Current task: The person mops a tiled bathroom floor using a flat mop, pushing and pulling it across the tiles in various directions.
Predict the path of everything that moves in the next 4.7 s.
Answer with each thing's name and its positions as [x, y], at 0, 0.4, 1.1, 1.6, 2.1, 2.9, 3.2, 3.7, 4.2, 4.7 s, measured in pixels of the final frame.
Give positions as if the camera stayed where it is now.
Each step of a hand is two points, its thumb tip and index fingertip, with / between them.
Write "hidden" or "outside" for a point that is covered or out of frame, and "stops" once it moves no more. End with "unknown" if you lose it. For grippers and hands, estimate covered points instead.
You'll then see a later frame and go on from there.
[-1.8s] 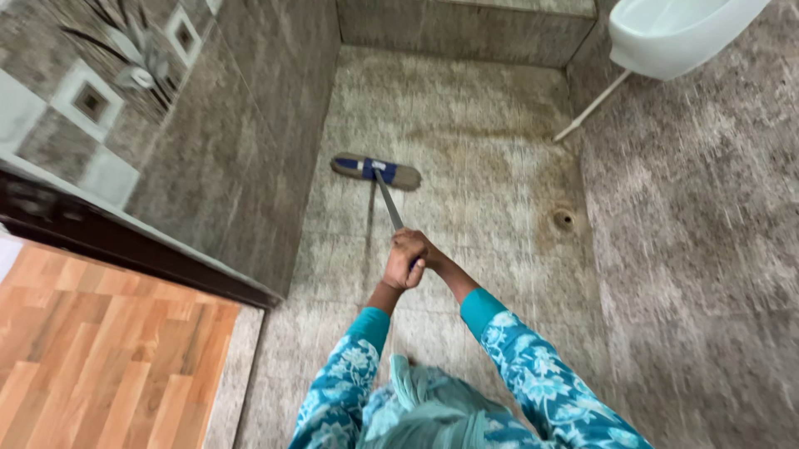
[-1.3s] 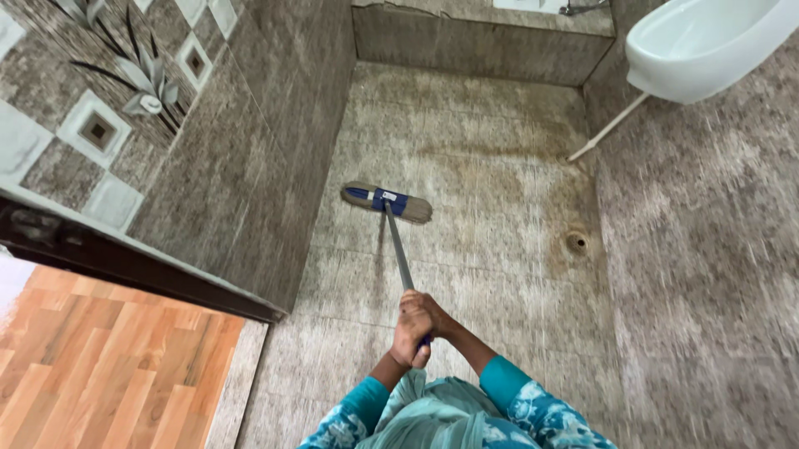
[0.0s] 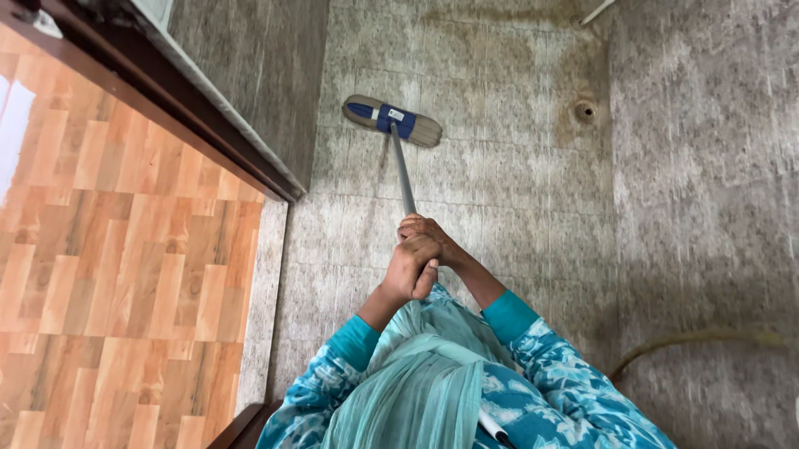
flat mop with blue head and grey handle: [393, 126] [395, 145] [399, 58] [398, 102] [396, 151] [398, 35] [403, 46] [406, 131] [416, 102] [416, 22]
left hand: [437, 266]/[435, 261] [432, 293]/[431, 292] [419, 169]/[419, 166] [426, 220]/[421, 219] [450, 284]/[438, 277] [422, 133]/[421, 132] [427, 170]/[425, 164] [444, 277]/[442, 266] [453, 259]/[446, 246] [440, 164]/[438, 153]
right hand: [407, 252]/[411, 242] [406, 258]/[405, 254] [394, 167]/[401, 158] [402, 214]/[404, 200] [417, 281]/[415, 261] [404, 153]/[399, 137] [396, 176]/[394, 159] [414, 265]/[412, 253] [416, 246]/[423, 237] [415, 168]/[412, 155]

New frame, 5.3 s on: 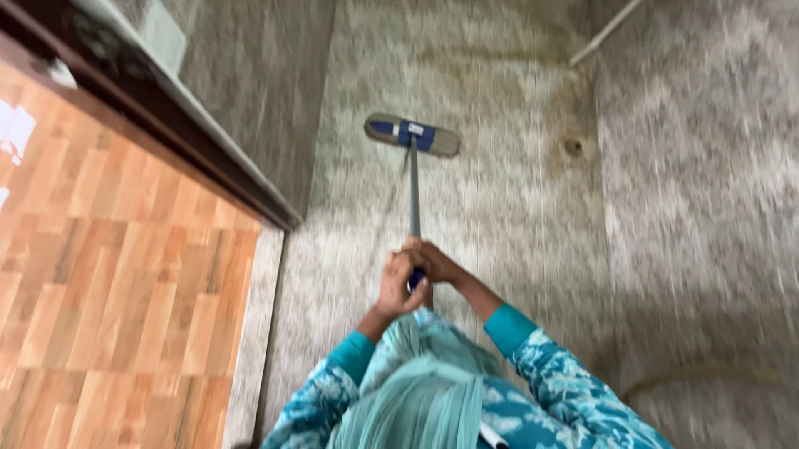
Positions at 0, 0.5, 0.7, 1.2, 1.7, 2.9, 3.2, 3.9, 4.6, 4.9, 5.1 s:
flat mop with blue head and grey handle: [413, 141] [419, 211] [424, 189] [438, 95] [436, 106] [433, 147] [445, 85] [431, 153] [430, 183] [431, 130] [434, 102]
left hand: [427, 281]/[424, 266] [457, 348]/[450, 345] [465, 338]/[461, 332] [475, 224]/[474, 215] [455, 235]/[455, 231] [475, 287]/[467, 284] [481, 197]/[478, 195] [450, 294]/[445, 287] [480, 330]/[474, 322] [490, 251]/[482, 249] [481, 217]/[475, 217]
right hand: [406, 270]/[400, 256] [420, 329]/[419, 318] [429, 314]/[427, 307] [444, 218]/[445, 213] [431, 237]/[430, 225] [439, 265]/[443, 263] [447, 190]/[442, 185] [427, 284]/[417, 263] [419, 293]/[436, 293] [435, 226]/[443, 228] [437, 204]/[442, 203]

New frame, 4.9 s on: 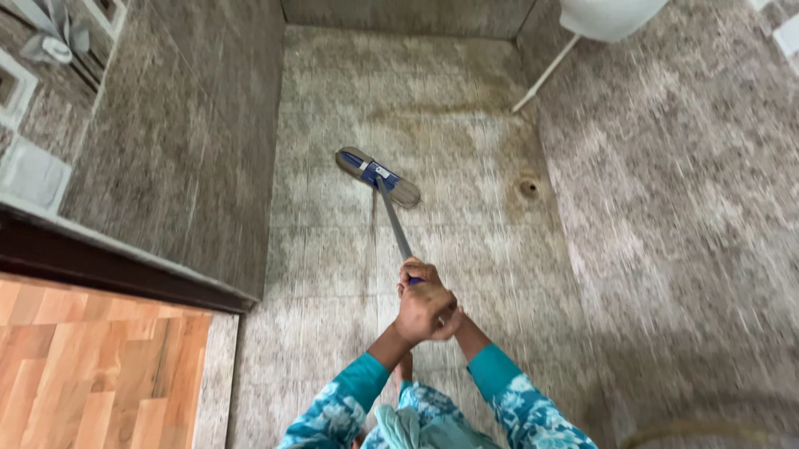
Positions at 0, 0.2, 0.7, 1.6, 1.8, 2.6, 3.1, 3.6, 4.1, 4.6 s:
flat mop with blue head and grey handle: [380, 182] [380, 150] [390, 197] [397, 199] [394, 158] [403, 214] [402, 232] [411, 139] [412, 143] [425, 200]
left hand: [459, 307]/[450, 305] [445, 266]/[439, 266] [448, 317]/[441, 312] [479, 338]/[473, 322] [465, 277]/[459, 270] [455, 342]/[452, 335] [459, 394]/[455, 386] [426, 276]/[427, 271] [420, 282]/[420, 276] [442, 313]/[435, 320]
right hand: [398, 280]/[408, 281] [399, 254]/[404, 250] [398, 300]/[397, 294] [405, 314]/[413, 308] [405, 270]/[409, 263] [437, 331]/[418, 311] [418, 358]/[416, 350] [407, 276]/[400, 263] [396, 281]/[389, 270] [406, 317]/[404, 298]

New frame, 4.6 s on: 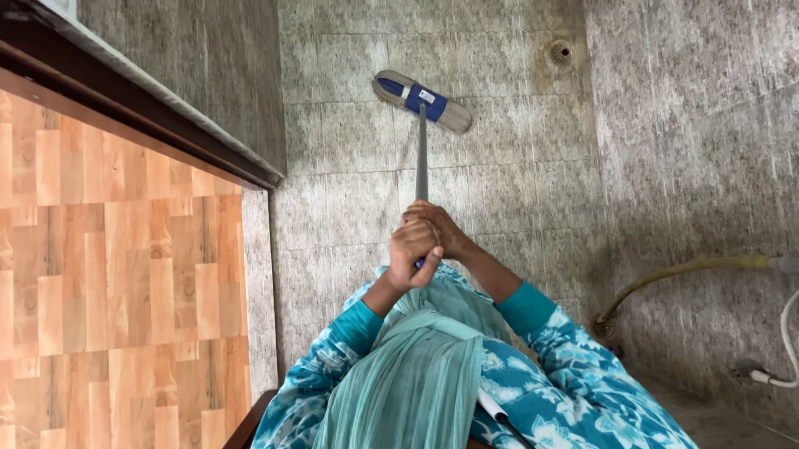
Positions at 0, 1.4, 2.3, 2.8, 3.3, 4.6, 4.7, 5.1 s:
flat mop with blue head and grey handle: [422, 107] outside [442, 77] outside outside [506, 53] [515, 37] [520, 17]
left hand: [440, 249]/[433, 254] [447, 172]/[443, 172] [434, 218]/[426, 224] [444, 124]/[442, 129] [436, 103]/[436, 108] [442, 169]/[441, 174] [444, 150]/[443, 157] [449, 131]/[448, 139]
right hand: [408, 240]/[405, 220] [419, 166]/[421, 160] [398, 221]/[406, 209] [419, 132]/[425, 125] [411, 113]/[418, 105] [420, 171]/[431, 168] [423, 155]/[434, 151] [431, 140]/[437, 133]

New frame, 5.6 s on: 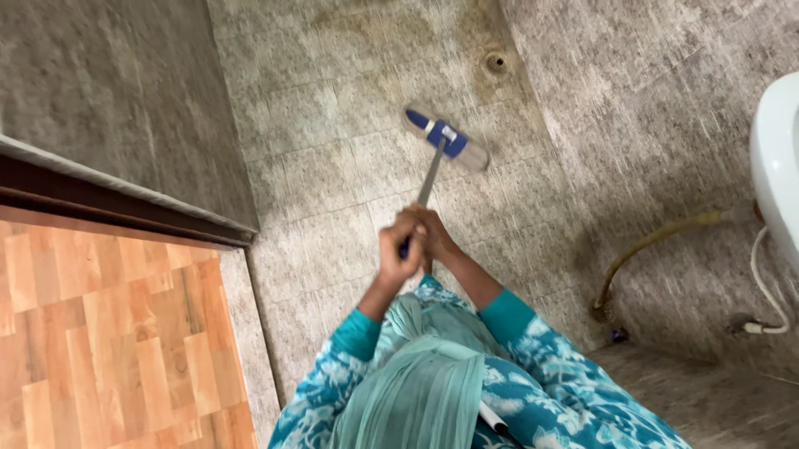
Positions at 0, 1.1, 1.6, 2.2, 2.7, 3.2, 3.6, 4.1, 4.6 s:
flat mop with blue head and grey handle: [443, 141] [443, 56] [453, 107] [462, 153] [484, 79] [487, 68] [474, 112] [467, 127] [499, 75]
left hand: [420, 232]/[421, 234] [442, 191]/[438, 188] [467, 237]/[455, 235] [462, 263]/[446, 264] [466, 184]/[459, 184] [471, 184]/[462, 184] [451, 219]/[441, 219] [452, 247]/[441, 248] [471, 195]/[460, 194]
right hand: [399, 232]/[408, 229] [423, 176]/[413, 178] [435, 214]/[427, 215] [435, 251]/[427, 254] [439, 177]/[442, 184] [445, 172]/[446, 180] [426, 202]/[429, 208] [421, 234]/[420, 239] [449, 186]/[444, 192]

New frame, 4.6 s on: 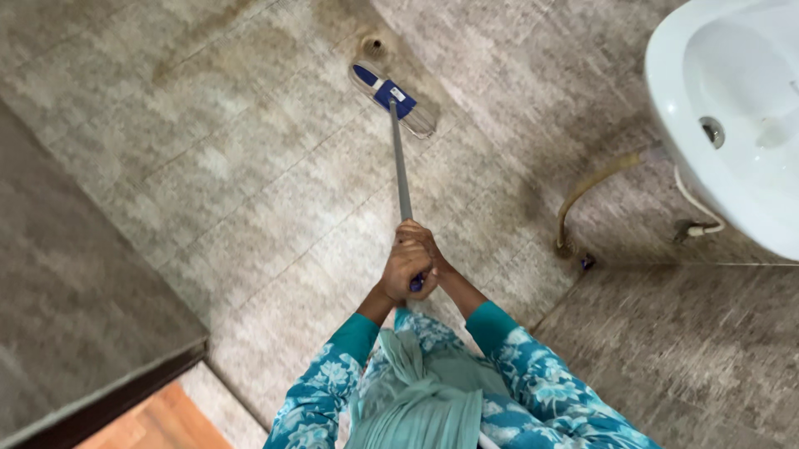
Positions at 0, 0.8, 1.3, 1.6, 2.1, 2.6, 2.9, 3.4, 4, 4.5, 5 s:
flat mop with blue head and grey handle: [393, 102] [401, 126] [405, 193] [411, 149] [398, 75] [405, 138] [409, 218] [399, 199] [386, 121] [396, 166] [373, 321]
left hand: [433, 268]/[422, 274] [422, 279]/[414, 281] [430, 350]/[414, 356] [440, 298]/[427, 302] [431, 205]/[419, 210] [432, 276]/[421, 281] [471, 367]/[453, 370] [451, 376]/[442, 351] [428, 183]/[419, 183] [424, 282]/[414, 274] outside/[435, 448]
right hand: [404, 247]/[401, 247] [391, 248]/[398, 255] [388, 310]/[392, 311] [401, 260]/[404, 269] [393, 190]/[396, 192] [406, 250]/[401, 254] [420, 326]/[420, 322] [403, 308]/[411, 305] [384, 180]/[396, 178] [383, 255]/[389, 245] [394, 407]/[401, 388]

